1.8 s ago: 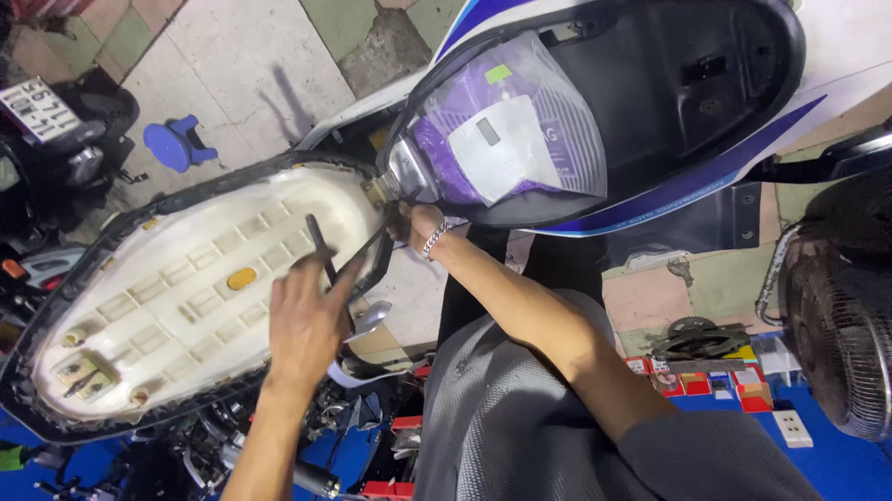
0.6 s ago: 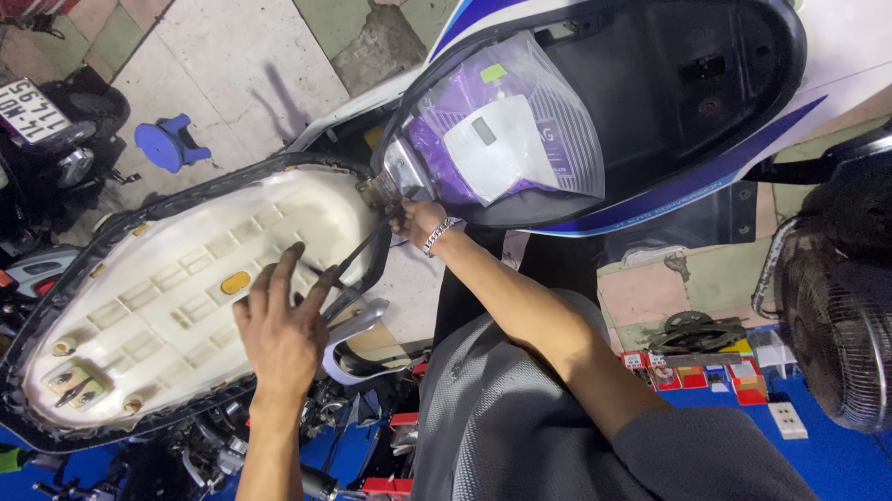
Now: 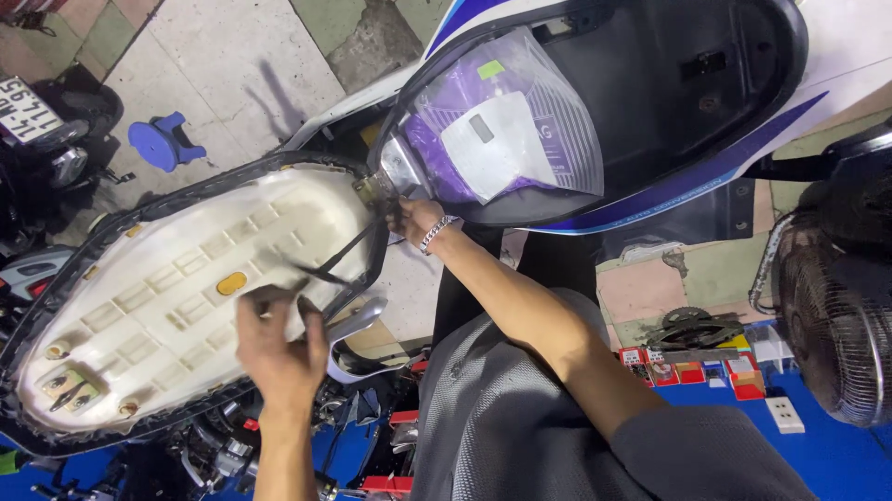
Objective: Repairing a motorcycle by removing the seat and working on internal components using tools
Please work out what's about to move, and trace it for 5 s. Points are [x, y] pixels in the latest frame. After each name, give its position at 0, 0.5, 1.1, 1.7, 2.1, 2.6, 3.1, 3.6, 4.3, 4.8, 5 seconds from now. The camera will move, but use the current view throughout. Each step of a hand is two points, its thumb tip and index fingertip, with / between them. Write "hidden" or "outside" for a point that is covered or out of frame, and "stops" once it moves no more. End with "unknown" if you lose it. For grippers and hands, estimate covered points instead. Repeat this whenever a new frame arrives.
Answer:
black T-handle socket wrench: [336, 259] [344, 266] [338, 270] [339, 277] [368, 286] [623, 303] [496, 190] [490, 207] [479, 202] [496, 193] [482, 205]
left hand: [308, 303]/[306, 291] [303, 293]/[280, 277] [306, 296]/[282, 283] [341, 281]/[314, 278] [258, 306]/[221, 297] [418, 204]/[425, 214] [351, 287]/[347, 287] [343, 295]/[338, 296] [356, 294]/[344, 290] [367, 281]/[374, 282] [423, 262]/[433, 258]
right hand: [397, 196]/[393, 200] [400, 201]/[397, 202] [400, 200]/[400, 198] [402, 198]/[398, 200] [403, 205]/[405, 210] [511, 200]/[510, 206] [453, 153]/[460, 162] [438, 172]/[465, 159] [434, 174]/[469, 164] [451, 154]/[471, 162] [431, 184]/[455, 182]

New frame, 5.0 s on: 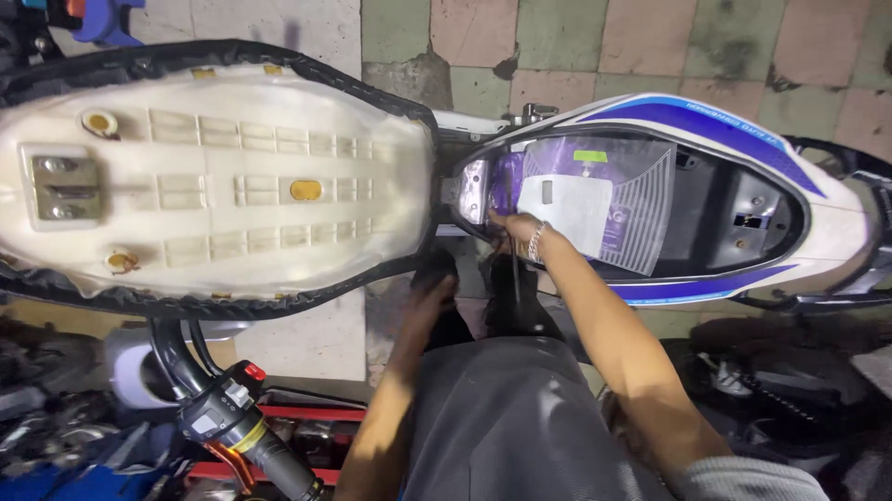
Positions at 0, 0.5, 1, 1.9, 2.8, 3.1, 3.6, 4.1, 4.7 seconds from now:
black T-handle socket wrench: [514, 250] [547, 259] [558, 219] [525, 175] [509, 175] [518, 167] [513, 175] [525, 163] [527, 170]
left hand: [457, 274]/[445, 277] [535, 227]/[535, 224] [518, 191]/[526, 191] [499, 173]/[502, 169] [492, 168]/[496, 168] [502, 162]/[504, 161] [494, 166]/[499, 168] [505, 163]/[506, 162] [501, 167]/[506, 164]
right hand: [487, 213]/[492, 223] [568, 283]/[560, 283] [571, 242]/[556, 227] [527, 179]/[490, 156] [491, 182]/[468, 171] [496, 176]/[555, 191] [503, 200]/[491, 176] [503, 155]/[489, 118] [519, 196]/[538, 160]

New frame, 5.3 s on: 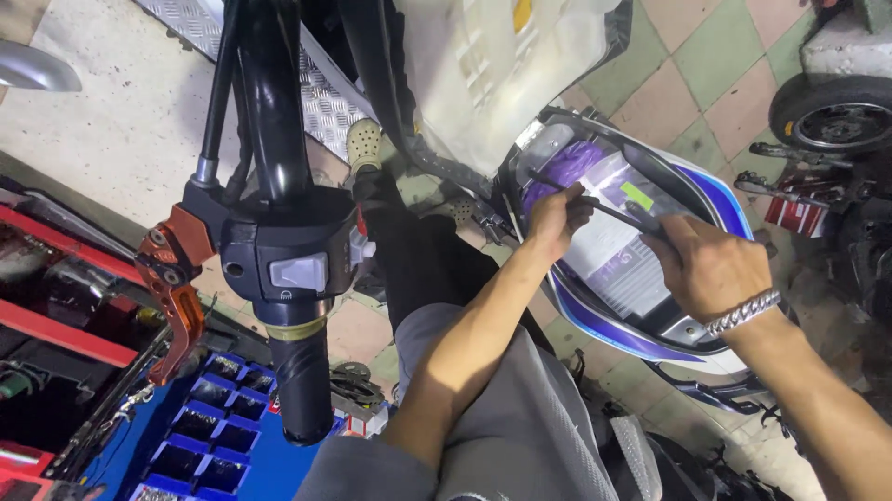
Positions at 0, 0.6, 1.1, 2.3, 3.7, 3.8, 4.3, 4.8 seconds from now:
black T-handle socket wrench: [624, 218] [629, 209] [638, 198] [639, 207] [606, 215] [604, 209] [572, 180] [511, 150]
left hand: [581, 189]/[588, 189] [574, 179]/[587, 178] [578, 171]/[583, 173] [574, 176]/[579, 174] [565, 225]/[558, 224] [592, 232]/[585, 218] [641, 167]/[597, 195] [568, 193]/[570, 182]
right hand: [646, 241]/[668, 231] [680, 230]/[629, 219] [650, 207]/[697, 181] [674, 183]/[653, 247] [641, 204]/[620, 221] [634, 193]/[631, 193] [540, 197]/[537, 185] [498, 150]/[486, 135]

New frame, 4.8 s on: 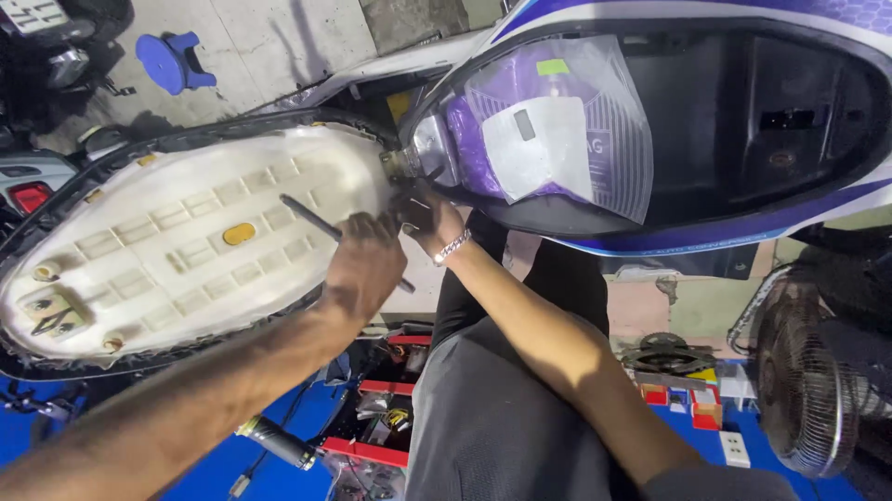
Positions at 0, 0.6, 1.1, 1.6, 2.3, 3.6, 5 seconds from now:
black T-handle socket wrench: [355, 237] [368, 231] [358, 234] [359, 227] [357, 241] [362, 246] [374, 247]
left hand: [371, 247]/[369, 236] [356, 273]/[367, 231] [336, 234]/[340, 246] [331, 259]/[357, 238] [340, 244]/[372, 220] [359, 255]/[352, 250] [359, 268]/[374, 260]
right hand: [405, 201]/[399, 194] [399, 191]/[403, 195] [403, 187]/[407, 188] [403, 180]/[404, 186] [409, 180]/[409, 181] [412, 185]/[410, 185] [419, 174]/[419, 179]

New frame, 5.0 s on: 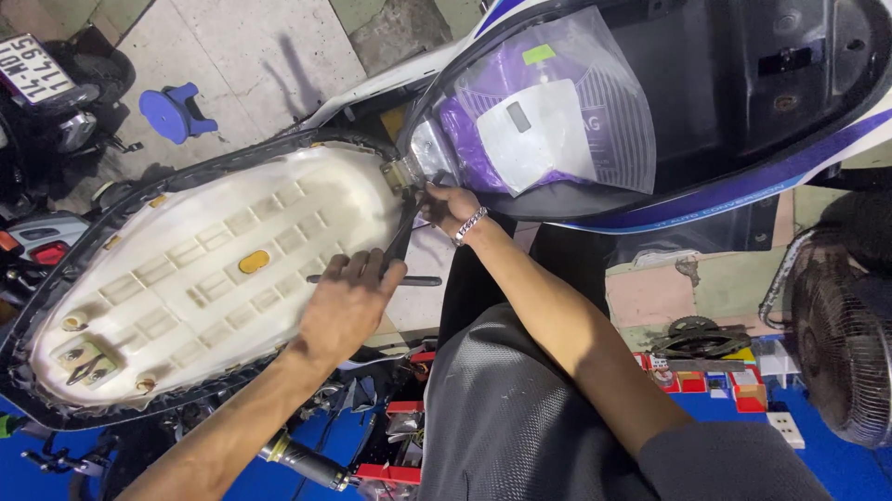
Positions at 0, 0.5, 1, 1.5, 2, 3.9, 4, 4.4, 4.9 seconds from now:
black T-handle socket wrench: [387, 259] [367, 245] [366, 238] [368, 232] [364, 239] [382, 214] [399, 214] [403, 215] [459, 241]
black motorcycle seat with cream underside: [209, 278] [209, 278] [209, 278] [209, 278] [209, 278] [209, 278] [213, 277] [231, 272] [225, 285]
left hand: [376, 279]/[389, 270] [365, 265]/[355, 256] [355, 254]/[354, 255] [350, 250]/[363, 246] [380, 252]/[365, 238] [51, 370]/[54, 346] unknown
right hand: [423, 183]/[424, 188] [413, 165]/[415, 166] [410, 166]/[416, 169] [409, 166]/[415, 168] [409, 163]/[410, 167] [392, 237]/[371, 214] [390, 235]/[386, 201] [395, 242]/[393, 229] [444, 268]/[445, 256]

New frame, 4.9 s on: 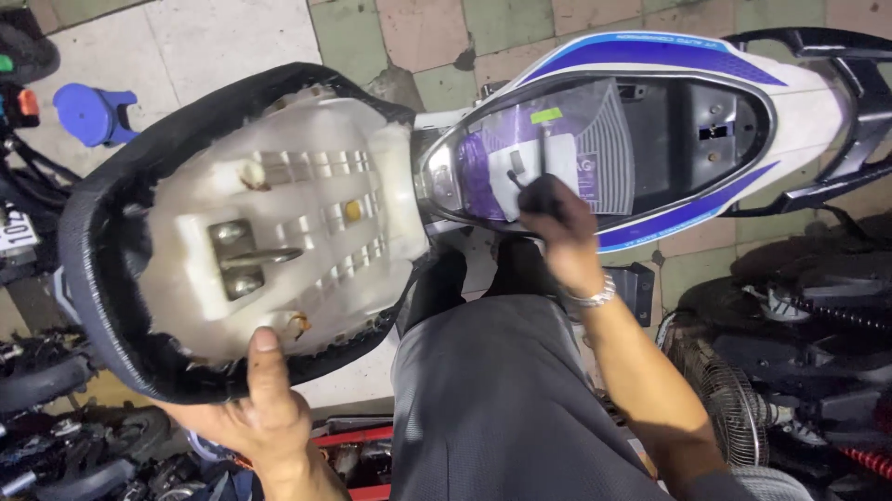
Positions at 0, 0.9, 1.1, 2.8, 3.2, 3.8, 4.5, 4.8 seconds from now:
black T-handle socket wrench: [538, 192] [708, 298] [847, 351] [642, 282] [593, 238] [604, 235] [573, 243] [575, 242]
black motorcycle seat with cream underside: [251, 234] [437, 181] [576, 161] hidden [242, 249] [253, 246] [223, 233] [239, 251]
purple and clear plastic bag: [546, 156] [546, 156] [546, 156] [546, 156] [546, 156] [526, 171] [546, 161] [546, 161]
left hand: [260, 336]/[128, 323] [591, 295]/[498, 207] [725, 247]/[743, 156] unknown
right hand: [518, 217]/[522, 206] [704, 314]/[698, 304] [856, 390]/[847, 373] [627, 265]/[634, 252] [589, 215]/[597, 211] [591, 224]/[598, 218] [560, 245]/[567, 232] [565, 247]/[570, 238]

